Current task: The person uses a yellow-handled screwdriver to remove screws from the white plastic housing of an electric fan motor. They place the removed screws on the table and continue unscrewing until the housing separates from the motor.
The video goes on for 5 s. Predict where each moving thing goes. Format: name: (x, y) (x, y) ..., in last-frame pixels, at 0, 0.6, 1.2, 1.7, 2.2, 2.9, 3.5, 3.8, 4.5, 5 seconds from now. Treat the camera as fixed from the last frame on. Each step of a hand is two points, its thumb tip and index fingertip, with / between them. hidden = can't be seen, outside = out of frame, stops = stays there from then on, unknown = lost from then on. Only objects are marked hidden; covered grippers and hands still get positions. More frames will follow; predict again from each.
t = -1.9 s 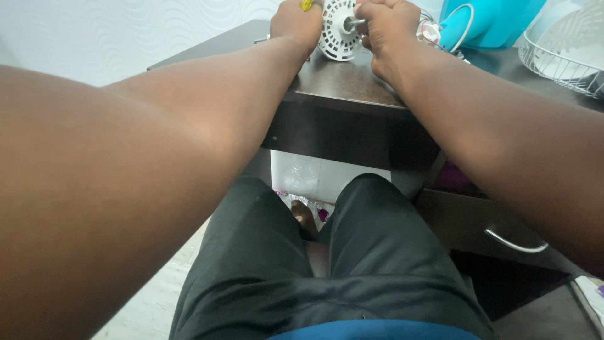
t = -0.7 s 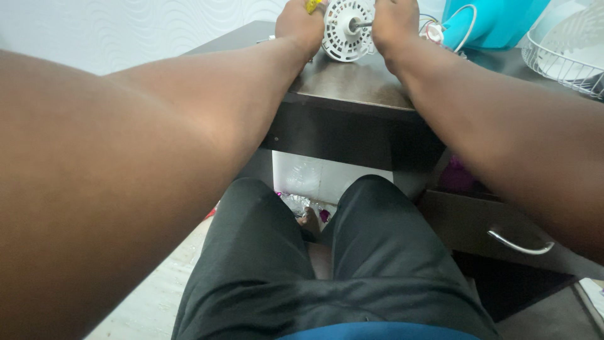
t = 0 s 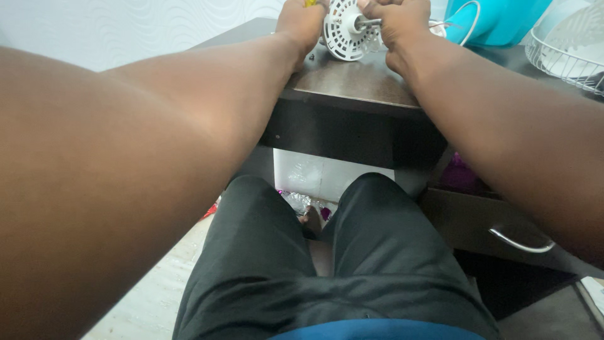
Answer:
yellow-handled screwdriver: (311, 3) (311, 5) (312, 5) (313, 5) (312, 7) outside outside outside outside outside
fan motor with white plastic housing: (351, 28) (350, 29) (352, 29) (354, 30) (353, 31) (349, 25) (353, 25) (349, 25) (338, 24) (337, 23)
left hand: (325, 7)/(322, 6) (325, 10)/(322, 11) (325, 10)/(324, 15) (327, 12)/(324, 13) (328, 10)/(324, 10) outside (349, 9)/outside (336, 13)/outside (326, 13)/outside (326, 13)/outside

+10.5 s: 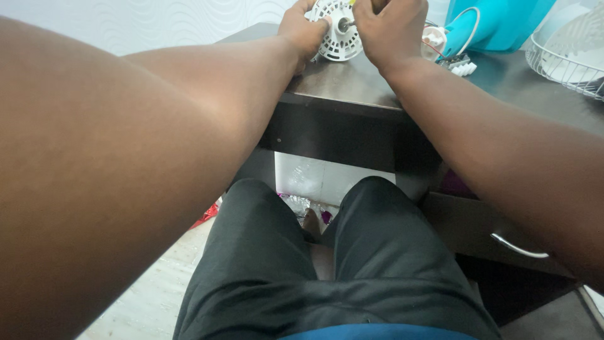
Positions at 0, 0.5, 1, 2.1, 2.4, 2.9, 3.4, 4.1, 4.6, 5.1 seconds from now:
right hand: outside/(371, 12) outside/(365, 3) outside/(378, 1) (351, 3)/(362, 6) (355, 3)/(371, 6) (351, 4)/(362, 11) (357, 0)/(373, 12) outside/(377, 7) (357, 3)/(368, 10) (359, 0)/(372, 4)

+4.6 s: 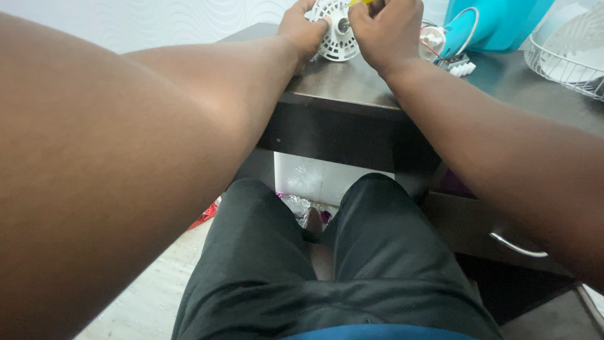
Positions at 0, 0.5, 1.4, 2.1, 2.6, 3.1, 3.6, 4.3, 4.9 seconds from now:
yellow-handled screwdriver: (362, 2) (375, 3) outside (366, 2) (380, 1) (370, 0) (370, 0) outside outside
right hand: (356, 0)/(367, 7) outside/(371, 1) outside/(362, 8) (348, 1)/(358, 6) outside outside/(368, 7) outside/(366, 5) outside outside/(369, 7)

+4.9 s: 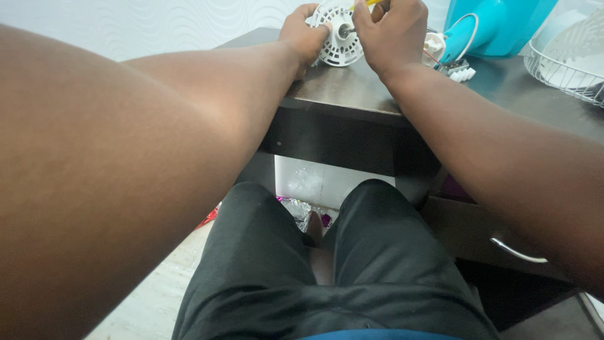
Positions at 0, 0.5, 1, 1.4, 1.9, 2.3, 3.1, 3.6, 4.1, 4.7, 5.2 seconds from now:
yellow-handled screwdriver: (372, 2) (376, 14) (369, 5) (365, 7) (372, 13) (378, 12) (370, 10) (379, 9) (373, 8) (373, 11) (376, 7)

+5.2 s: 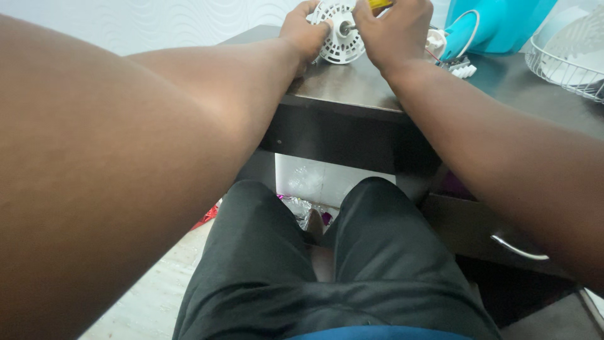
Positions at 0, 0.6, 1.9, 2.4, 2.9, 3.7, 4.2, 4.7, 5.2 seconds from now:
yellow-handled screwdriver: (377, 3) (375, 6) (376, 6) (374, 4) (379, 11) (376, 7) (375, 6) (383, 6) (407, 5)
left hand: (331, 23)/(326, 5) (331, 23)/(326, 6) (330, 23)/(326, 6) (329, 23)/(325, 7) (330, 23)/(326, 5) (331, 24)/(326, 5) (331, 23)/(327, 5) (331, 24)/(326, 5) (321, 17)/(309, 21)
right hand: (361, 2)/(371, 1) (360, 8)/(367, 1) (359, 7)/(369, 7) (359, 7)/(366, 3) (359, 2)/(375, 6) (362, 9)/(371, 4) (361, 13)/(368, 1) outside/(380, 6) outside/(401, 2)

